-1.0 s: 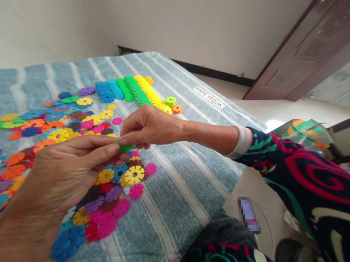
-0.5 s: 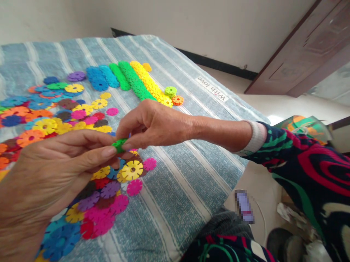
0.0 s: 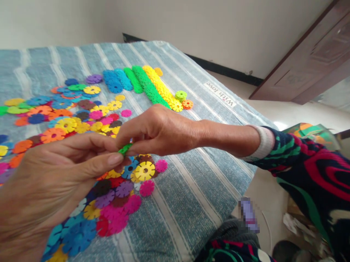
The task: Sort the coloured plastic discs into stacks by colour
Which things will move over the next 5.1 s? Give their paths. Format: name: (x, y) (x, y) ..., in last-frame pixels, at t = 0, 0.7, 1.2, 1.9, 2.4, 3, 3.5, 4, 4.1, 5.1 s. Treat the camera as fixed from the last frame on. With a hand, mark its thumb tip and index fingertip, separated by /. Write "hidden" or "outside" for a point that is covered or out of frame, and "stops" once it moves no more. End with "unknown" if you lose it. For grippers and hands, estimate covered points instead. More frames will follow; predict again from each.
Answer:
small green plastic disc: (125, 149) (130, 83) (131, 89) (131, 94) (131, 96) stops
right hand: (128, 150)/(122, 158) (128, 86)/(129, 88) (135, 97)/(137, 98) (134, 95)/(129, 96) (133, 95)/(130, 98) (113, 121)/(119, 124) (125, 136)/(129, 144) (125, 140)/(129, 148) stops

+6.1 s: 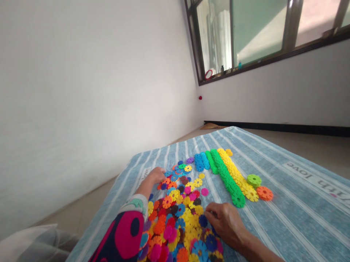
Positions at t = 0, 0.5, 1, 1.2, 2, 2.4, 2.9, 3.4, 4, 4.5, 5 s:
large green plastic disc: (155, 181) (158, 179) (161, 177) (176, 168) (243, 197) (242, 197) (240, 200) (240, 200) (240, 200) (240, 200) hidden
large green plastic disc: (182, 167) (182, 167) (182, 167) (182, 167) (182, 167) (182, 167) (182, 166) (182, 166) (183, 165) (200, 170) (243, 199)
right hand: (208, 212)/(208, 221) (208, 210)/(209, 219) (208, 210)/(208, 219) (208, 210)/(208, 219) (206, 210)/(204, 211) (207, 207)/(203, 203) (207, 210)/(208, 218) (207, 210)/(208, 221) (207, 211)/(207, 220) (206, 209)/(207, 215) (206, 207)/(203, 202)

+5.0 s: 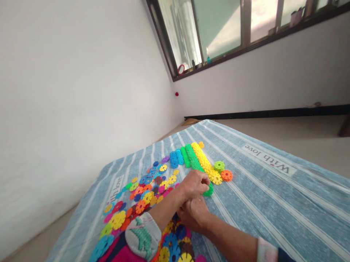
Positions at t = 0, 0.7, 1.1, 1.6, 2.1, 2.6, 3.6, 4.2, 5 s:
large yellow plastic disc: (186, 259) (186, 259) (186, 259) (186, 259) (186, 259) (186, 259) (186, 259) outside (214, 191)
left hand: (206, 189)/(209, 190) (169, 194)/(171, 197) (102, 226)/(105, 225) (97, 239)/(101, 238) (101, 239)/(106, 238) (105, 235)/(112, 232) outside outside (172, 248)/(175, 247)
right hand: (178, 205)/(177, 201) (179, 207)/(180, 212) (180, 207)/(181, 212) (182, 210)/(183, 217) (183, 212)/(184, 217) (183, 212)/(185, 216) (183, 208)/(183, 213) (184, 225)/(186, 228) (219, 191)/(221, 198)

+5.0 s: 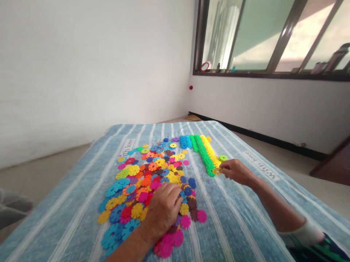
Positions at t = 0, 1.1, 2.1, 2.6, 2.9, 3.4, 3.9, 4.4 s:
left hand: (179, 196)/(182, 196) (163, 188)/(165, 191) (188, 217)/(190, 207) (178, 199)/(176, 202) (168, 188)/(169, 193) (131, 172)/(133, 174) (113, 176)/(114, 177) (116, 178)/(117, 178)
right hand: (221, 171)/(221, 177) (207, 177)/(205, 177) (197, 203)/(188, 198) (201, 194)/(200, 196) (204, 193)/(202, 194) (199, 199)/(192, 198) (195, 196)/(193, 197) (183, 213)/(180, 209)

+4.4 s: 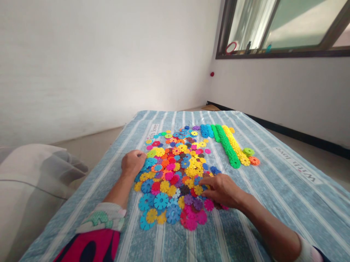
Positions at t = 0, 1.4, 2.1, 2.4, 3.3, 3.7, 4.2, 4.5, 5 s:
large blue plastic disc: hidden (201, 185) (205, 144) (205, 133) (205, 136) stops
right hand: (204, 193)/(201, 190) (204, 185)/(202, 184) (206, 142)/(211, 145) (208, 132)/(209, 133) (209, 134)/(208, 133) (201, 155)/(200, 157) (215, 162)/(214, 167) (210, 173)/(208, 177) (208, 174)/(208, 180)

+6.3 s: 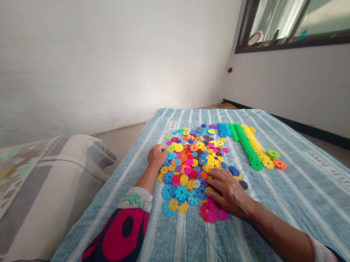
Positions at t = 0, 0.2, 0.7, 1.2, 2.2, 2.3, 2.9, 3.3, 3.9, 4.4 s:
right hand: (207, 192)/(205, 185) (204, 201)/(201, 187) (214, 184)/(212, 172) (211, 191)/(208, 185) stops

